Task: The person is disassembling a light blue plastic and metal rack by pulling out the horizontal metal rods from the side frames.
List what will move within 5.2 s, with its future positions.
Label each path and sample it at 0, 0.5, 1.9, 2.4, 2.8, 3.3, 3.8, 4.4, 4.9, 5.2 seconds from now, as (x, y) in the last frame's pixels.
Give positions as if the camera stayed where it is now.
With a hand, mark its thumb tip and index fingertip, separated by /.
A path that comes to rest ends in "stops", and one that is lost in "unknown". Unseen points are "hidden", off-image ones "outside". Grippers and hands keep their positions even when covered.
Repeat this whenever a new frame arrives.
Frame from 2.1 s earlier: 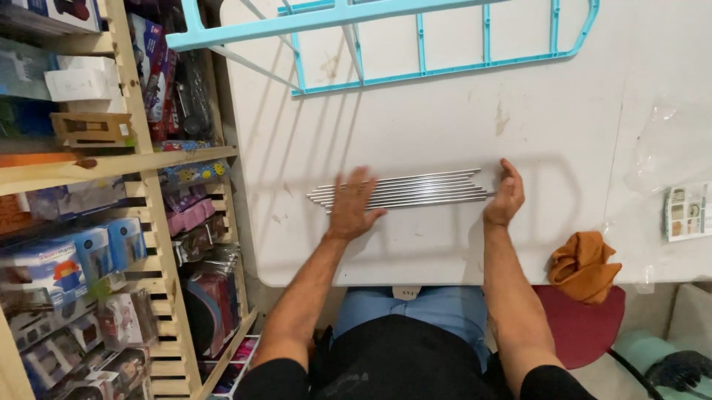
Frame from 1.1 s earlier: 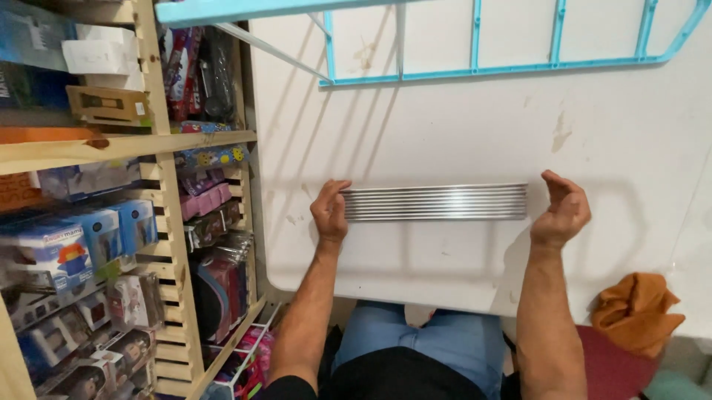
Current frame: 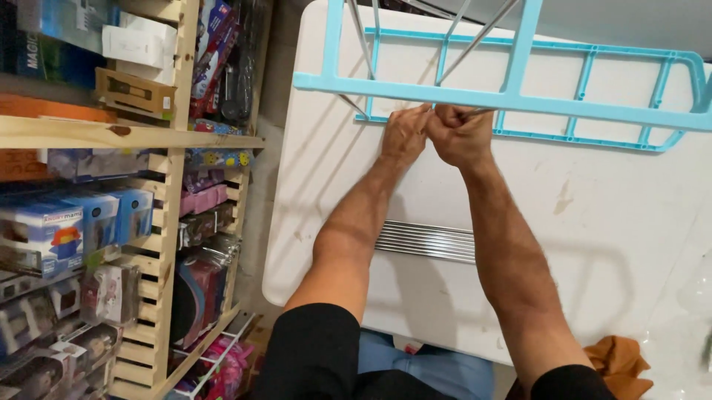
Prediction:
light blue plastic and metal rack: (512, 89) (534, 128) (707, 222) (702, 186) outside outside outside outside outside outside
silver metal rod: (467, 116) (484, 191) (468, 206) (468, 184) (492, 185) (510, 199) (628, 181) (708, 261) outside outside
left hand: (429, 124)/(433, 111) (446, 182)/(447, 165) (535, 268)/(481, 247) (569, 225)/(517, 228) (617, 234)/(556, 235) (628, 239)/(581, 152) outside/(693, 128) (537, 224)/(534, 226) (495, 300)/(505, 290) (495, 315)/(495, 313)
right hand: (433, 111)/(460, 132) (481, 181)/(481, 199) (484, 217)/(470, 224) (473, 182)/(448, 190) (530, 183)/(490, 200) (545, 223)/(517, 192) (679, 134)/(662, 159) (501, 262)/(530, 226) (466, 302)/(493, 279) (467, 313)/(509, 312)

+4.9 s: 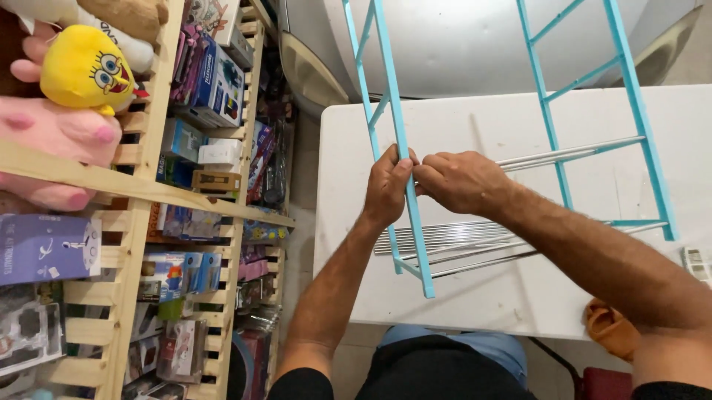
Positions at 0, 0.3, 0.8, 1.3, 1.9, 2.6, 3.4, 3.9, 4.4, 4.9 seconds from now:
light blue plastic and metal rack: (495, 139) (503, 138) (447, 102) (538, 105) (542, 148) (535, 137) (531, 133) (529, 131) (529, 124) (524, 133)
silver metal rod: hidden hidden hidden hidden (477, 131) (468, 117) (466, 116) (458, 119) (480, 106) (541, 135)
silver metal rod: (532, 158) (538, 164) (525, 146) (459, 181) (443, 166) stops
left hand: (408, 156)/(419, 163) (411, 163)/(417, 172) (420, 147)/(402, 148) (457, 131)/(466, 125) (452, 107)/(450, 93) (462, 99)/(460, 111) (468, 101)/(452, 100) (471, 104)/(456, 102) (467, 85)/(446, 92) (447, 88)/(438, 101)
right hand: (415, 191)/(424, 177) (415, 193)/(433, 184) (508, 136)/(508, 142) (462, 168)/(461, 163) (459, 111)/(444, 109) (445, 127)/(450, 113) (427, 121)/(433, 115) (422, 117)/(427, 118) (452, 98)/(456, 105) (464, 103)/(472, 110)

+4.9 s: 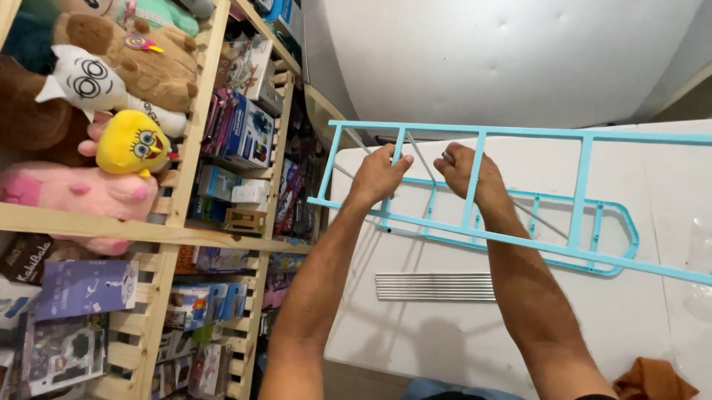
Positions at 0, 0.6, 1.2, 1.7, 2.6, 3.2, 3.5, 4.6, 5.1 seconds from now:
light blue plastic and metal rack: (489, 198) (499, 192) (490, 192) (496, 198) (494, 188) (504, 181) (511, 178) (474, 196) (471, 201)
silver metal rod: (510, 200) (493, 271) (484, 269) stops
silver metal rod: (421, 158) (421, 158) (427, 150) (432, 153) (437, 148) (427, 151) (423, 152) (426, 148) (427, 149)
left hand: (408, 154)/(402, 164) (414, 144)/(414, 154) (419, 128)/(397, 108) (432, 129)/(431, 118) (421, 126)/(414, 118) (416, 148)/(412, 132) (400, 197)/(401, 205) (435, 190)/(428, 169) (436, 189)/(427, 169)
right hand: (438, 161)/(448, 167) (433, 272)/(424, 273) (416, 140)/(432, 116) (407, 132)/(422, 124) (420, 130)/(432, 136) (426, 141)/(431, 143) (431, 142)/(431, 144) (417, 169)/(432, 170) (418, 165)/(426, 171)

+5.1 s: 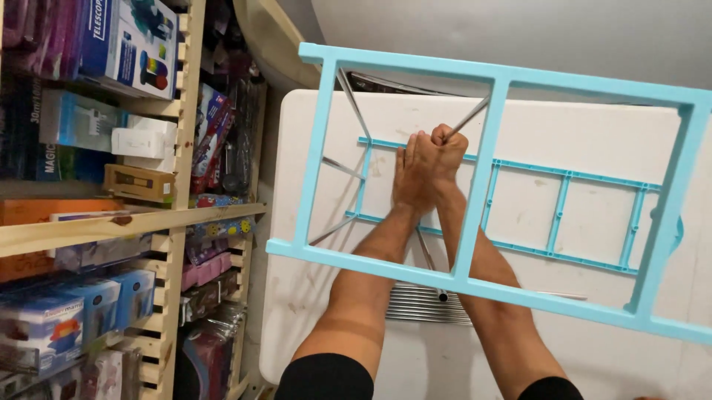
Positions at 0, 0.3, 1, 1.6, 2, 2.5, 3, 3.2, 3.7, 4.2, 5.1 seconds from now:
light blue plastic and metal rack: (495, 200) (501, 199) (511, 191) (536, 196) (519, 207) (495, 212) (502, 219) (497, 217) (499, 222) (507, 215) (501, 215)
silver metal rod: (462, 122) (466, 122) (471, 123) (484, 124) (477, 132) (463, 141) (487, 156) (482, 159) (475, 168) (479, 148) (475, 142)
left hand: (440, 171)/(432, 139) (440, 172)/(429, 140) (439, 167)/(433, 136) (440, 169)/(435, 137) (437, 170)/(435, 145) (435, 171)/(433, 153) (437, 167)/(437, 154) (435, 167)/(437, 155) (434, 166)/(436, 157) (435, 167)/(435, 155) (430, 167)/(430, 154)
right hand: (423, 135)/(438, 148) (419, 149)/(448, 154) (432, 141)/(444, 157) (433, 139)/(443, 156) (433, 146)/(430, 152) (422, 161)/(440, 170) (544, 159)/(497, 114) (543, 143)/(504, 131) (522, 159)/(488, 141) (442, 150)/(429, 159) (406, 159)/(420, 176)

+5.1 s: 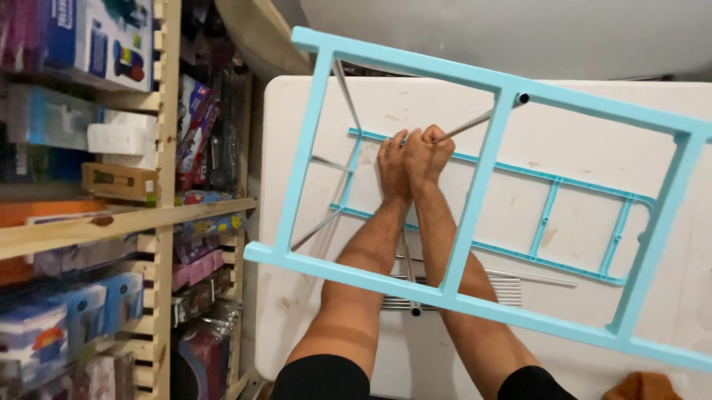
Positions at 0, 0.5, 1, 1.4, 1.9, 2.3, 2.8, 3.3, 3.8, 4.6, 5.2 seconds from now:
light blue plastic and metal rack: (495, 200) (528, 208) (553, 190) (524, 194) (524, 195) (519, 186) (555, 141) (569, 118) (574, 137) (582, 122) (546, 132)
silver metal rod: (469, 123) (446, 111) (421, 40) (517, 194) (437, 278) (418, 270) stops
silver metal rod: (408, 263) (408, 263) (408, 263) (408, 263) (408, 263) (412, 254) (463, 220) (467, 206) (436, 195) (464, 186) (470, 257)
left hand: (423, 150)/(423, 137) (416, 151)/(418, 137) (428, 149)/(428, 135) (427, 153)/(427, 132) (356, 265)/(365, 250) (403, 227)/(403, 212) (424, 191)/(426, 184) (425, 190)/(425, 182) (418, 192)/(419, 188) (419, 193)/(418, 191) (401, 195)/(418, 186)
right hand: (398, 142)/(413, 159) (403, 137)/(428, 151) (409, 78)/(415, 71) (526, 228)/(556, 250) (496, 294)/(499, 296) (415, 250)/(422, 232) (420, 194)/(432, 210) (414, 189)/(425, 197) (407, 194)/(429, 204) (419, 182)/(432, 197) (498, 270)/(510, 272)

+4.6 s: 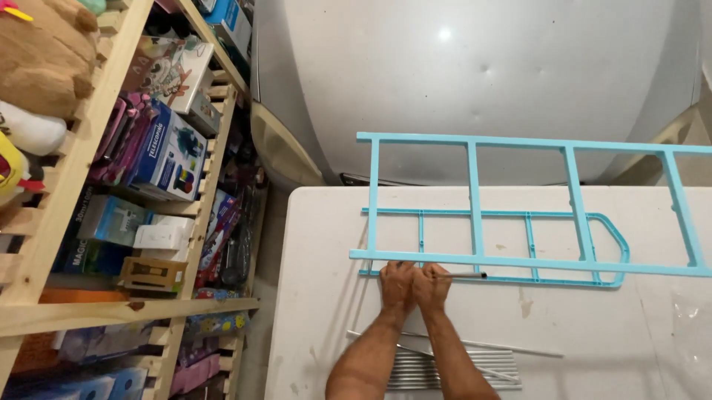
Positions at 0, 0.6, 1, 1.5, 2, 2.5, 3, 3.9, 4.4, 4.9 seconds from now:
light blue plastic and metal rack: (528, 222) (504, 230) (507, 224) (534, 215) (524, 199) (527, 221) (562, 230) (559, 247) (541, 304) (511, 337)
silver metal rod: (454, 276) (475, 346) (467, 347) (467, 347) (467, 347) (467, 347) (467, 347) (467, 347) hidden hidden
left hand: (420, 289)/(418, 288) (405, 289)/(417, 280) (385, 279)/(381, 270) (394, 273)/(389, 273) (394, 272)/(388, 271) (414, 290)/(407, 268) (466, 299)/(444, 294) (496, 262)/(473, 245) (402, 314)/(409, 316) (371, 377)/(378, 370)
right hand: (418, 278)/(431, 288) (503, 357)/(514, 358) (440, 309)/(447, 286) (389, 250)/(393, 276) (384, 267)/(388, 285) (436, 279)/(418, 273) (457, 271)/(441, 294) (473, 266)/(471, 283) (406, 351)/(411, 343) outside

